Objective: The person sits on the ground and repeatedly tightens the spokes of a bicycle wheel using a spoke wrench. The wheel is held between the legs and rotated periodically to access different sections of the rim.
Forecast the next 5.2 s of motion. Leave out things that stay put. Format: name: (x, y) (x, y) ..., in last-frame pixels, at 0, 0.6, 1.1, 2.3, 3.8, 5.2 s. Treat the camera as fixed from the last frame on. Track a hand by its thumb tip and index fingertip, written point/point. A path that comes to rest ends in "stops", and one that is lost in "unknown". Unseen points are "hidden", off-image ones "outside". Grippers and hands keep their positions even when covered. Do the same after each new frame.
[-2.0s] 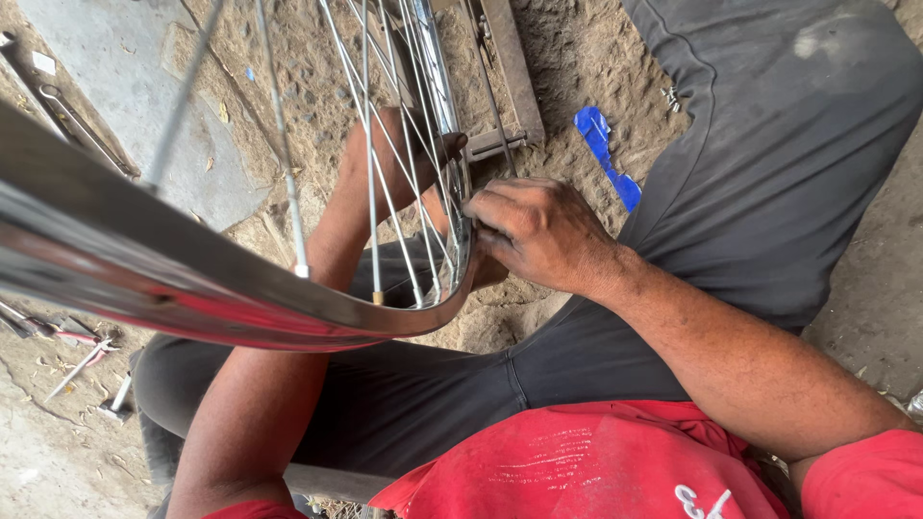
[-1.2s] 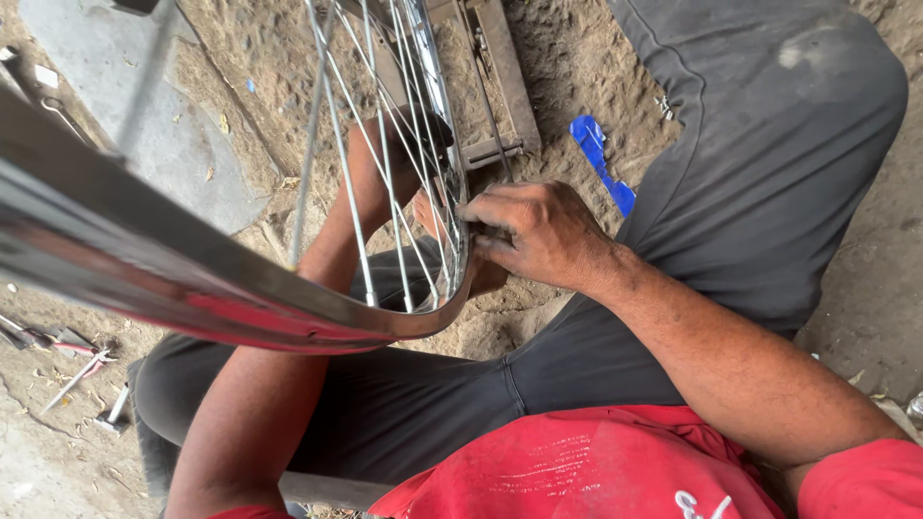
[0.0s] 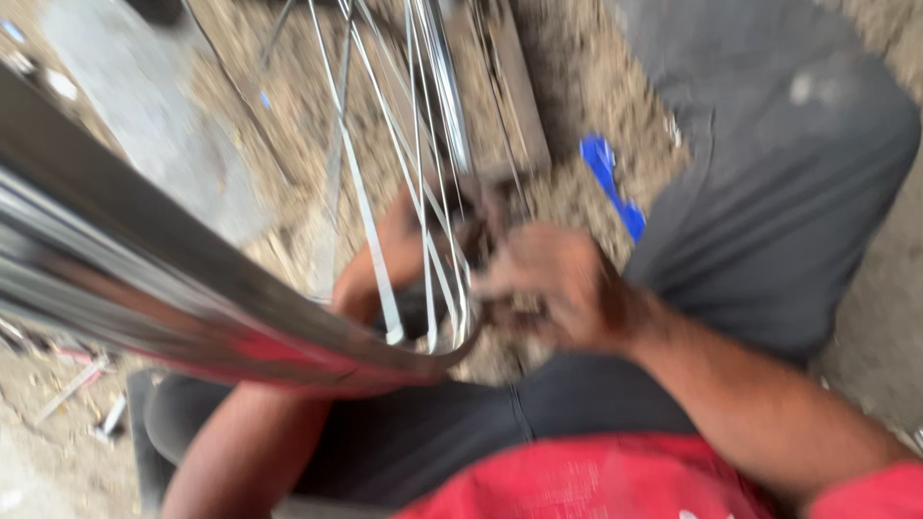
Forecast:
chrome spoked bicycle wheel: (288, 231) (303, 229) (297, 213) (301, 212) (316, 230) (303, 217)
left hand: (493, 214)/(491, 193) (462, 160)/(445, 150) (452, 180)/(465, 158) (448, 153)/(449, 133) (466, 167)/(462, 169) (475, 166)/(475, 163)
right hand: (487, 318)/(481, 289) (497, 258)/(496, 197) (495, 259)/(493, 229) (494, 261)/(497, 228) (495, 258)/(507, 234) (495, 251)/(501, 234)

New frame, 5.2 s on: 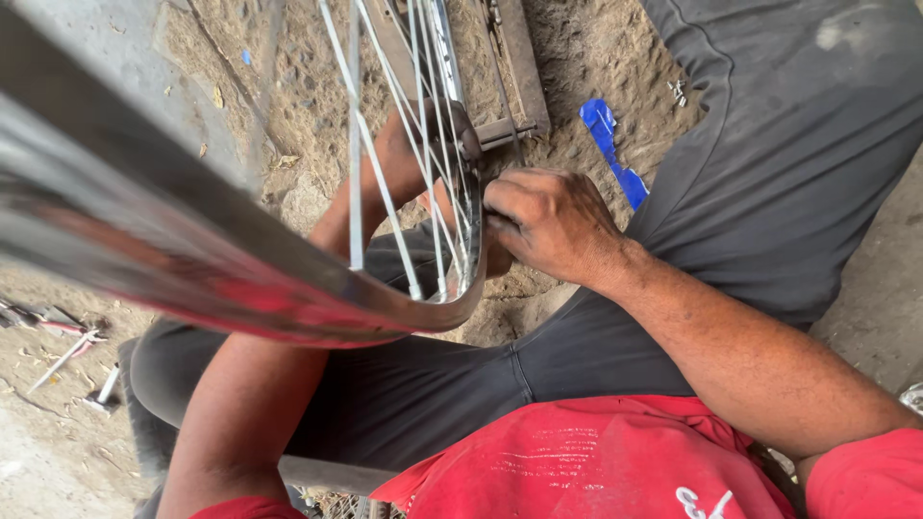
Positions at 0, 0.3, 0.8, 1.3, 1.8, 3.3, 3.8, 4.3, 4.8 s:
chrome spoked bicycle wheel: (288, 187) (291, 166) (287, 175) (294, 176) (517, 102) (291, 170) (280, 158) (262, 18) outside
left hand: (470, 136)/(470, 133) (485, 138)/(464, 144) (471, 142)/(477, 128) (465, 152)/(471, 139) (450, 143)/(444, 137) (427, 117)/(425, 101) (446, 121)/(442, 102) (424, 134)/(416, 114) (387, 86)/(388, 64)
right hand: (491, 226)/(498, 208) (492, 225)/(496, 205) (496, 220)/(499, 201) (488, 227)/(497, 209) (490, 239)/(485, 207) (479, 234)/(471, 198) (475, 236)/(471, 205) (506, 298)/(543, 254) (598, 298)/(641, 266)

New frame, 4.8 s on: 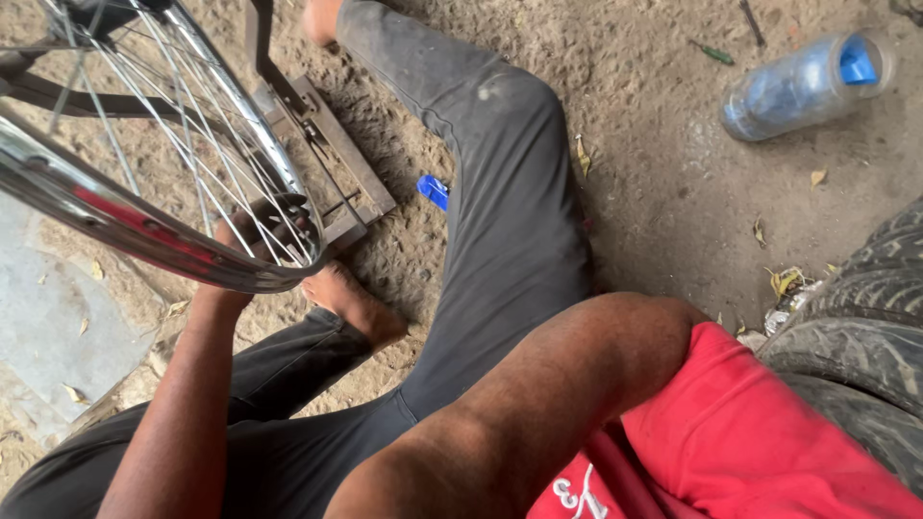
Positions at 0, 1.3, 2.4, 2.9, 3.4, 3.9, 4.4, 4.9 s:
chrome spoked bicycle wheel: (151, 151) (292, 165) (191, 249) (193, 264) (195, 233) (207, 247) (198, 249) (194, 251)
small round metal spoke wrench: hidden hidden hidden (332, 231) (324, 253) (353, 241) (334, 212) (337, 217)
left hand: (275, 219)/(276, 204) (321, 269)/(333, 235) (324, 235)/(325, 220) (338, 232)/(319, 224) (296, 262)/(321, 225) (346, 231)/(337, 221) (317, 213)/(317, 212) (341, 224)/(324, 200)
right hand: (464, 328)/(484, 292) (362, 295)/(344, 265) (369, 282)/(353, 253) (369, 282)/(353, 253) (355, 305)/(353, 281) (375, 287)/(358, 253) (374, 292)/(359, 259) (369, 289)/(358, 261)

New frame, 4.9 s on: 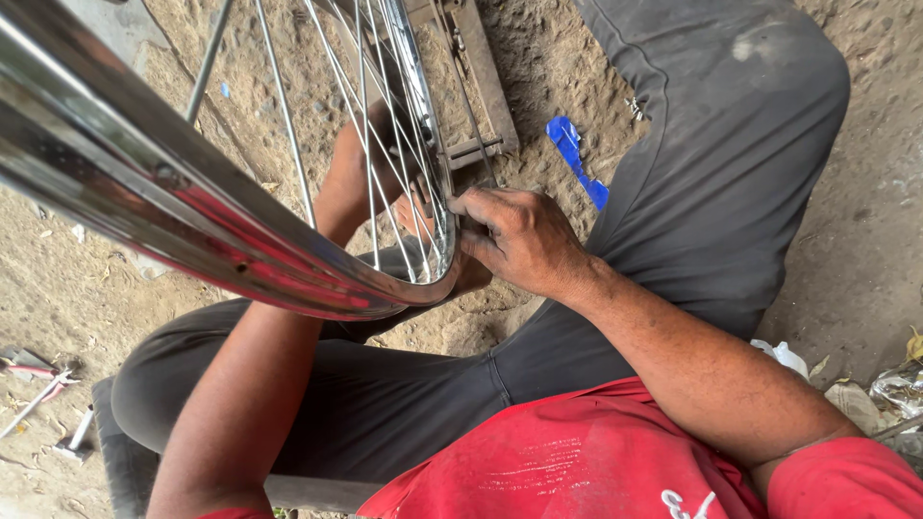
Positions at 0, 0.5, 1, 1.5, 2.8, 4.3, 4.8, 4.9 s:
chrome spoked bicycle wheel: (274, 159) (284, 170) (283, 173) (278, 174) (461, 118) (284, 167) stops
small round metal spoke wrench: (429, 141) (431, 148) (432, 150) (433, 153) hidden (442, 189) (439, 194) (438, 195)
left hand: (434, 153)/(419, 117) (421, 166)/(418, 149) (423, 163)/(427, 135) (423, 170)/(435, 139) (433, 153)/(435, 148) (420, 198)/(449, 169) (441, 193)/(447, 153) (417, 220)/(437, 188)
right hand: (459, 243)/(455, 209) (460, 250)/(457, 214) (462, 248)/(457, 214) (458, 250)/(454, 216) (468, 239)/(473, 205) (458, 254)/(469, 229) (461, 253)/(464, 228) (458, 262)/(465, 237)

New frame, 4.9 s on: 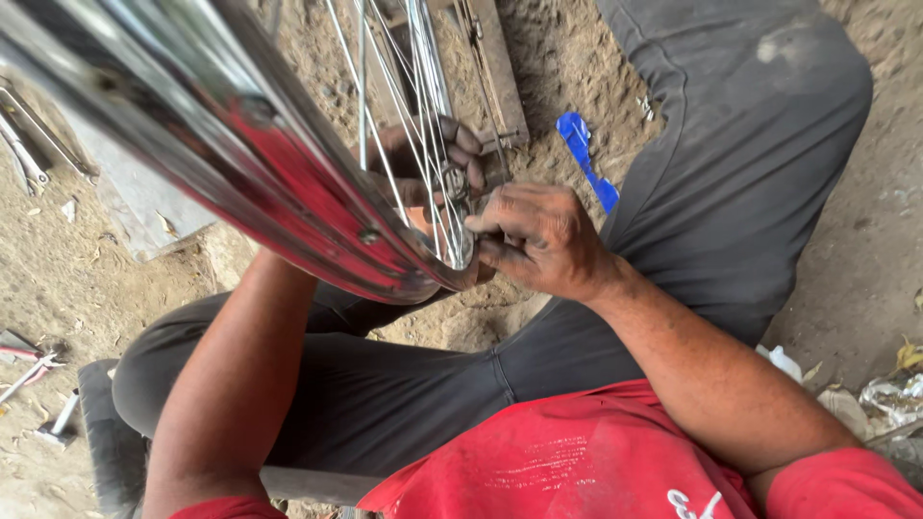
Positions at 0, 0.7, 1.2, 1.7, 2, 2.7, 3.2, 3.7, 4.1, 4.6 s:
chrome spoked bicycle wheel: (303, 137) (564, 88) (567, 81) (575, 86) (548, 91) (536, 87) (533, 91) (525, 96) (526, 84) (505, 86)
small round metal spoke wrench: (453, 182) (453, 167) (453, 158) (453, 166) (449, 169) (391, 108) (398, 111) (397, 121) (400, 122) (404, 128)
left hand: (430, 205)/(452, 174) (441, 142)/(441, 116) (447, 160)/(449, 140) (444, 159)/(444, 157) (440, 167)/(431, 160) (387, 100)/(380, 95) (387, 99)/(381, 105) (376, 97)/(388, 104) (379, 103)/(387, 107) (395, 104)/(403, 110)
right hand: (469, 251)/(477, 226) (487, 223)/(477, 198) (489, 225)/(480, 196) (492, 231)/(479, 185) (496, 229)/(485, 189) (486, 242)/(493, 208) (494, 235)/(489, 205) (481, 237)/(486, 206) (492, 223)/(481, 196) (481, 233)/(475, 212)

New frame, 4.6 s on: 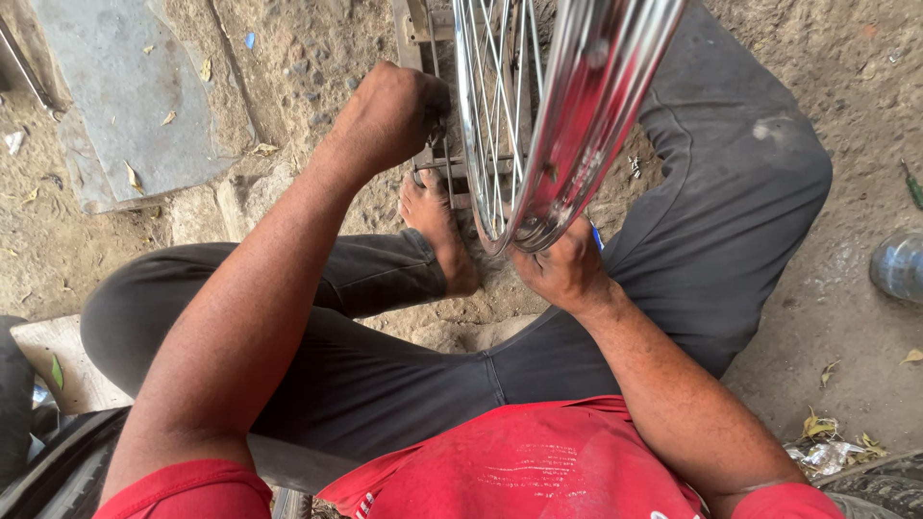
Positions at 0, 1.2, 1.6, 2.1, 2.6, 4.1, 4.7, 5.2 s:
chrome spoked bicycle wheel: (555, 108) (350, 89) (349, 102) (349, 107) (351, 96) stops
small round metal spoke wrench: (437, 130) (471, 155) (479, 143) (474, 151) hidden hidden hidden hidden
left hand: (434, 106)/(440, 113) (480, 148)/(473, 110) (485, 147)/(491, 124) (480, 148)/(482, 126) (500, 144)/(483, 119) (480, 144)/(461, 148) (488, 148)/(488, 131) (478, 150)/(485, 139)
right hand: (504, 238)/(505, 217) (490, 231)/(502, 212) (496, 230)/(503, 208) (490, 233)/(501, 208) (491, 232)/(500, 209) (493, 232)/(498, 198) stops

